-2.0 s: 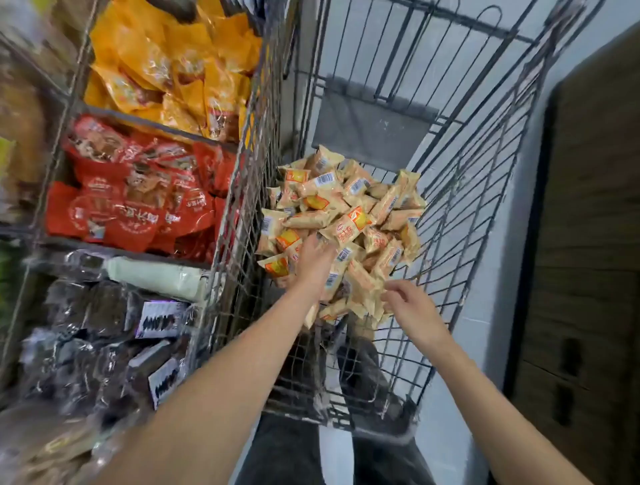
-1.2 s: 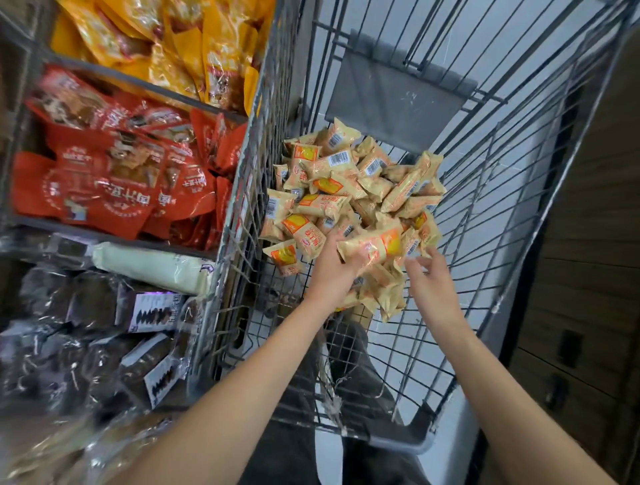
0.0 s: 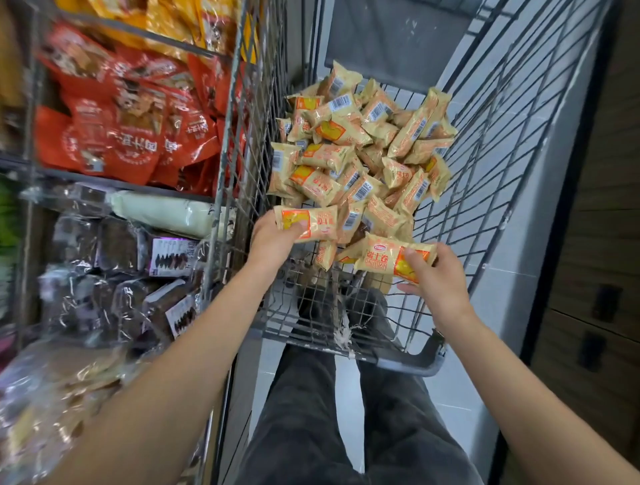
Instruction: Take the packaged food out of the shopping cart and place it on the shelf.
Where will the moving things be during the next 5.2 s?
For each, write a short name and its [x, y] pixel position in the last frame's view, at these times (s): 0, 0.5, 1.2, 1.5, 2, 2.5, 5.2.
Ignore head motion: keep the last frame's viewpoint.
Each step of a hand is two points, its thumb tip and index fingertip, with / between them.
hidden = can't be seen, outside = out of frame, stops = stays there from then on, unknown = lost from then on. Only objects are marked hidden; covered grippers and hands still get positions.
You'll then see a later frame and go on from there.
beige Swiss roll packet: [395, 257] [396, 257] [394, 287] [404, 278] [392, 280] [406, 350] outside
beige Swiss roll packet: [307, 222] [334, 258] [380, 272] [396, 259] [387, 259] [399, 329] outside
beige Swiss roll packet: [316, 185] [316, 185] [316, 185] [316, 185] [315, 184] [286, 266] hidden
left hand: [302, 220]/[295, 213] [339, 261]/[346, 229] [370, 238]/[388, 238] [312, 198]/[314, 196] [326, 187]/[309, 199] [292, 283]/[284, 274] unknown
right hand: [409, 247]/[412, 247] [403, 247]/[409, 233] [377, 254]/[372, 246] [406, 243]/[405, 239] [403, 250]/[401, 245] [425, 310]/[419, 300] outside

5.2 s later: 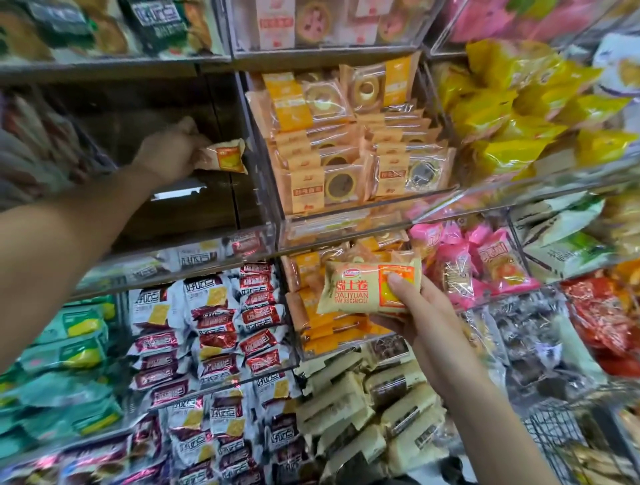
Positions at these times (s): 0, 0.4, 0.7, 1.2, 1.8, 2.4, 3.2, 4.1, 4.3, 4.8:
beige Swiss roll packet: [372, 309] [384, 319] [382, 319] [378, 321] [215, 289] [215, 149] [217, 158] hidden hidden hidden
beige Swiss roll packet: [369, 286] [383, 297] [390, 300] [375, 297] [231, 319] [215, 170] [211, 181] hidden hidden hidden
beige Swiss roll packet: hidden hidden [226, 146] [226, 151] [209, 146] [209, 146] [209, 146] hidden hidden hidden
right hand: [389, 276]/[379, 270] [406, 288]/[394, 275] [411, 291]/[402, 278] [395, 289]/[387, 277] [217, 318]/[234, 266] [260, 184]/[261, 160] [260, 184]/[261, 157] outside outside outside

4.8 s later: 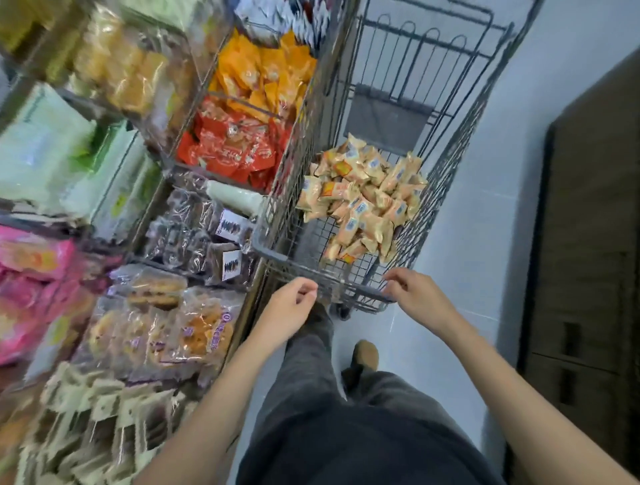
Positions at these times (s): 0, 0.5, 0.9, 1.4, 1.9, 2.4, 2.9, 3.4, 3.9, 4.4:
beige Swiss roll packet: [340, 190] [340, 190] [345, 188] [362, 210] [376, 216] [378, 219] [385, 202] [372, 210] [394, 226] [388, 247]
beige Swiss roll packet: [350, 170] [350, 170] [350, 170] [350, 170] [352, 170] [349, 179] [365, 199] [381, 214] [399, 231] [391, 253]
left hand: [314, 289]/[319, 286] [330, 207]/[333, 203] [340, 195]/[341, 179] [364, 207]/[363, 215] [350, 165]/[341, 149] [347, 167]/[341, 165] [361, 184]/[361, 181] [373, 201]/[381, 202] [371, 185]/[372, 187] [391, 199]/[381, 198]
right hand: [391, 281]/[380, 281] [368, 241]/[365, 241] [367, 226]/[362, 225] [357, 213]/[367, 197] [375, 220]/[380, 213] [378, 219]/[387, 214] [382, 201]/[395, 187] [370, 192]/[390, 192] [390, 211]/[404, 208] [384, 228]/[398, 228]

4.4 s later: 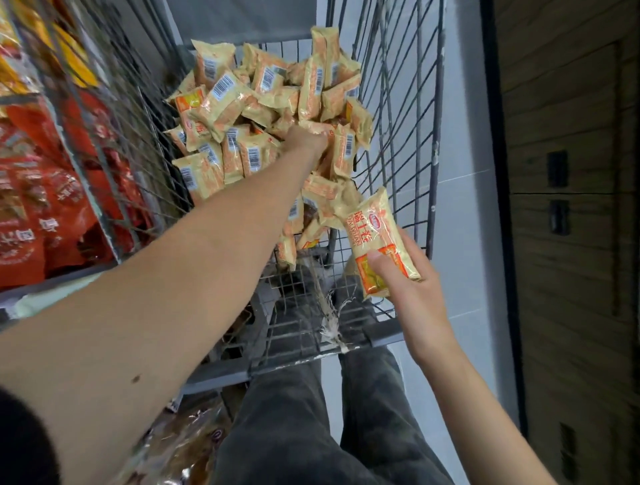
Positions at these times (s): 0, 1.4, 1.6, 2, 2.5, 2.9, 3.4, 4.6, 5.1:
beige Swiss roll packet: [385, 270] hidden hidden hidden hidden hidden hidden hidden outside
beige Swiss roll packet: [379, 243] outside outside outside outside outside outside hidden outside
beige Swiss roll packet: [318, 134] outside outside outside hidden outside outside hidden outside
left hand: [327, 133]/[310, 133] outside outside outside unknown
right hand: [368, 251]/[382, 220] outside outside outside outside outside outside unknown

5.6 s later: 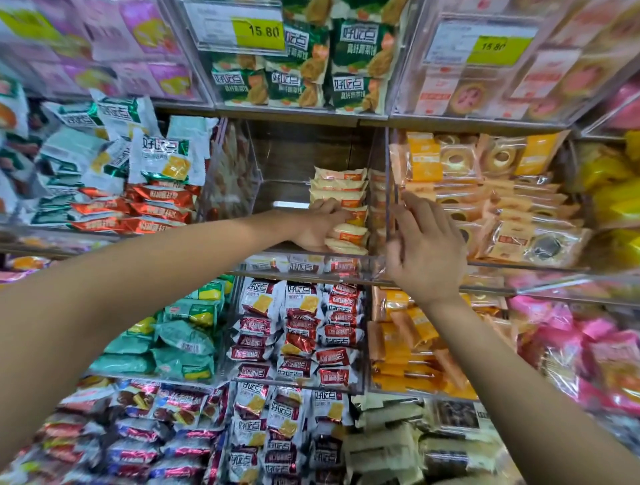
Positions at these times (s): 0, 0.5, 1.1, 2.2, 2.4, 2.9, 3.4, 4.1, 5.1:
beige Swiss roll packet: [350, 230] [353, 226] [336, 230] stops
left hand: [337, 255]/[352, 214] [345, 243]/[353, 214] [323, 288]/[336, 285] outside outside outside outside outside outside
right hand: [395, 230]/[394, 212] [394, 231]/[395, 211] [408, 271]/[407, 244] outside outside outside outside outside outside

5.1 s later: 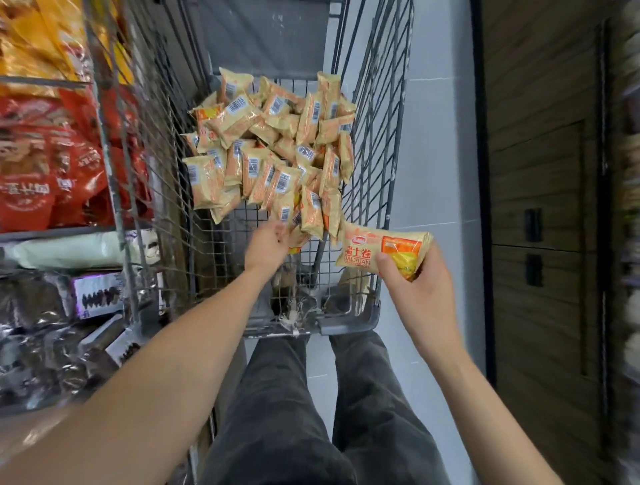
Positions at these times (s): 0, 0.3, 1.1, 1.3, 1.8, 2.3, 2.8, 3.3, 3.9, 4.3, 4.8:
beige Swiss roll packet: [384, 251] [387, 255] [402, 273] [400, 271] [416, 276] [439, 275] [461, 316] outside outside outside outside
beige Swiss roll packet: [296, 240] [296, 232] [359, 275] [385, 282] [400, 287] [423, 289] [446, 358] outside outside outside outside
beige Swiss roll packet: [283, 208] [283, 208] [283, 208] [283, 208] [311, 196] [303, 210] [357, 329] outside outside outside hidden
left hand: [288, 232]/[285, 232] [302, 234]/[295, 229] [330, 272]/[329, 259] [348, 273]/[353, 269] [323, 206]/[307, 206] [305, 225]/[297, 211] [328, 354]/[349, 350] outside outside outside unknown
right hand: [378, 251]/[391, 247] [383, 255]/[392, 251] [383, 255]/[390, 262] [371, 271]/[395, 262] [393, 274]/[418, 266] [420, 276]/[433, 266] [425, 311]/[401, 291] outside/[321, 481] outside outside outside

